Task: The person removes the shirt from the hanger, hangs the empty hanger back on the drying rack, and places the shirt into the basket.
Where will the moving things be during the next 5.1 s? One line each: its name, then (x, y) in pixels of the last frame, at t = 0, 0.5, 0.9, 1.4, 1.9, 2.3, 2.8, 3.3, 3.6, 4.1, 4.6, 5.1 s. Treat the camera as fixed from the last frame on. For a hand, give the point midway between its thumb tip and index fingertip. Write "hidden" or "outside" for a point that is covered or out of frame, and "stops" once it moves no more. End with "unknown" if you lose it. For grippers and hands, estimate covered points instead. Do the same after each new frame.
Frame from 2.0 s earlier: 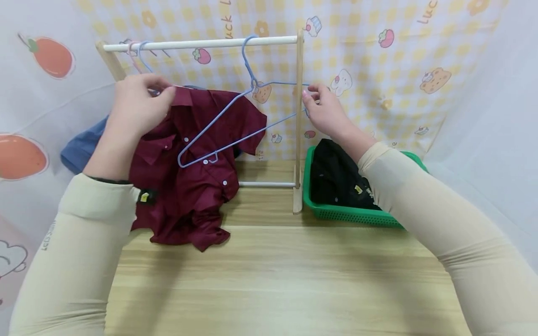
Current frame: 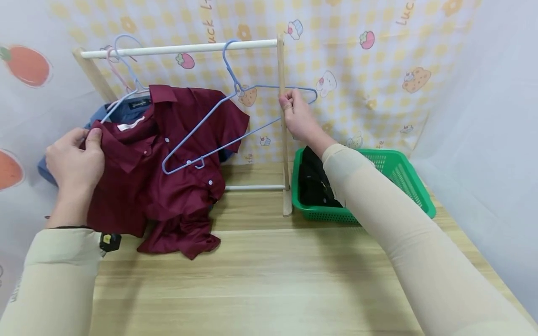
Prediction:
maroon button-up shirt: (161, 168) (165, 168) (179, 196) (174, 213) (161, 232) (163, 236) (183, 216) (240, 220) (291, 208) (301, 223) (289, 239) (290, 237)
light blue hanger: (139, 94) (131, 96) (152, 138) (150, 172) (144, 197) (153, 201) (172, 176) (238, 166) (292, 139) (298, 163) (288, 185) (289, 182)
left hand: (87, 131) (83, 139) (104, 179) (95, 213) (76, 241) (83, 243) (105, 216) (167, 192) (212, 165) (220, 181) (214, 202) (218, 202)
right hand: (279, 98) (279, 98) (279, 98) (278, 98) (278, 97) (278, 98) (274, 124) (327, 181) (389, 165) (382, 185) (351, 207) (348, 205)

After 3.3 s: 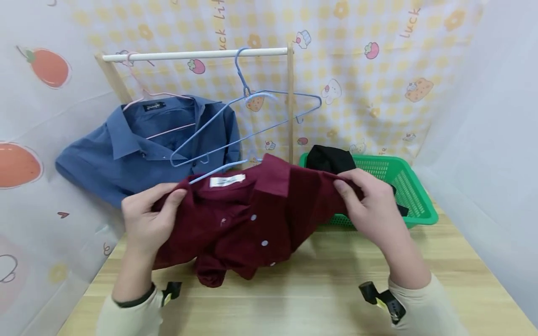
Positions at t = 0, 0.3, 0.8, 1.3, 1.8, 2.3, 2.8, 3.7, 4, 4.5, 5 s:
maroon button-up shirt: (250, 217) (298, 207) (307, 222) (294, 238) stops
light blue hanger: (250, 165) (301, 141) (305, 165) (295, 186) (296, 184) (297, 184) (297, 186) (290, 181) (291, 182) (293, 184) (296, 186)
left hand: (181, 189) (225, 164) (231, 180) (222, 200) (226, 201) (229, 202) (228, 203) (213, 206) (216, 207) (220, 208) (221, 208)
right hand: (333, 182) (392, 169) (385, 188) (354, 209) (352, 207) (351, 206) (348, 205) (359, 200) (356, 201) (351, 202) (346, 202)

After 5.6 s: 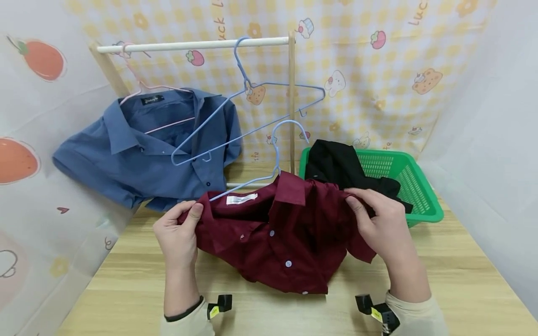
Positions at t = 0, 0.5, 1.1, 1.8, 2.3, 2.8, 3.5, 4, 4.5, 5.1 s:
maroon button-up shirt: (282, 233) (286, 237) (288, 242) (290, 237) (289, 238) (290, 235) (295, 232) (296, 237) (296, 241) (295, 246)
light blue hanger: (276, 181) (290, 185) (311, 197) (322, 194) (318, 194) (322, 192) (324, 190) (320, 189) (314, 198) (310, 204)
left hand: (196, 202) (211, 205) (229, 210) (210, 201) (230, 207) (217, 205) (227, 210) (213, 217) (247, 226) (248, 225)
right hand: (344, 198) (343, 204) (327, 201) (344, 198) (338, 198) (343, 196) (345, 193) (347, 187) (331, 190) (323, 203)

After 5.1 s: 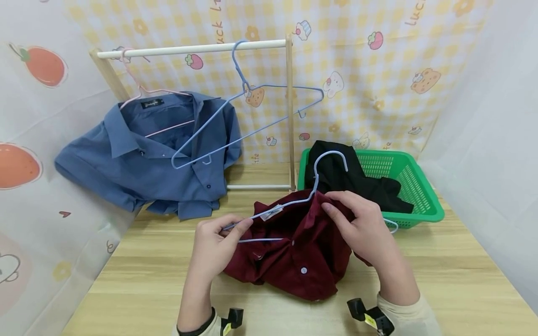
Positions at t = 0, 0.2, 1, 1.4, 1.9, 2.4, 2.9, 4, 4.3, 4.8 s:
maroon button-up shirt: (294, 247) (294, 248) (296, 249) (296, 248) (297, 248) (300, 248) (300, 248) (307, 249) (306, 253) (301, 256)
light blue hanger: (309, 204) (306, 205) (295, 204) (290, 203) (282, 202) (269, 198) (253, 197) (210, 185) (207, 188) (211, 188)
left hand: (247, 227) (242, 226) (227, 223) (221, 223) (214, 224) (203, 224) (186, 223) (150, 226) (146, 226) (151, 224)
right hand: (322, 204) (322, 206) (328, 206) (333, 207) (337, 206) (343, 205) (349, 205) (353, 211) (338, 228) (329, 248)

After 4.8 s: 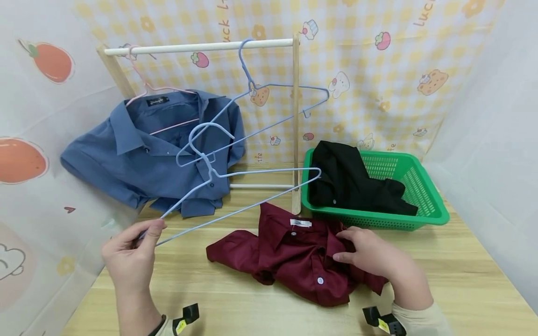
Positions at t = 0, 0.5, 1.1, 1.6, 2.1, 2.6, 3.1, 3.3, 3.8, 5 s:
light blue hanger: (216, 187) (213, 183) (170, 140) (88, 91) (142, 91) (199, 94) (205, 103) (205, 104) (210, 103) (210, 103)
left hand: (156, 222) (153, 220) (97, 188) outside (64, 118) (138, 117) (152, 130) (152, 130) (153, 125) (233, 256)
right hand: (333, 249) (335, 239) (311, 168) (294, 105) (291, 108) (291, 109) (291, 108) (291, 108) (290, 107) (327, 263)

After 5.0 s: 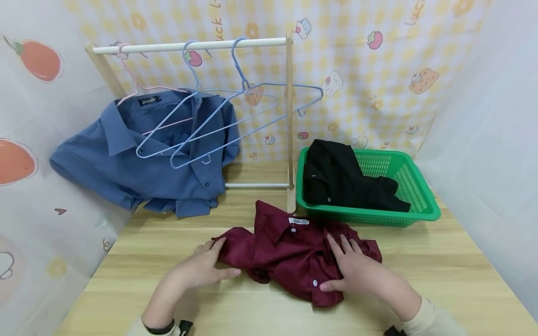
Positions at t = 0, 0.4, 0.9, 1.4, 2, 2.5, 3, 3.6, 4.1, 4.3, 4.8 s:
maroon button-up shirt: (298, 254) (294, 256) (286, 259) (282, 256) (286, 267) (286, 272) (285, 275) (290, 281) (284, 283) stops
left hand: (228, 256) (252, 246) (277, 251) (294, 260) (279, 273) (291, 272) (281, 287) (288, 274) (282, 285) stops
right hand: (322, 261) (315, 267) (298, 277) (279, 264) (282, 263) (287, 260) (280, 272) (294, 279) (297, 287) (290, 274) (281, 283)

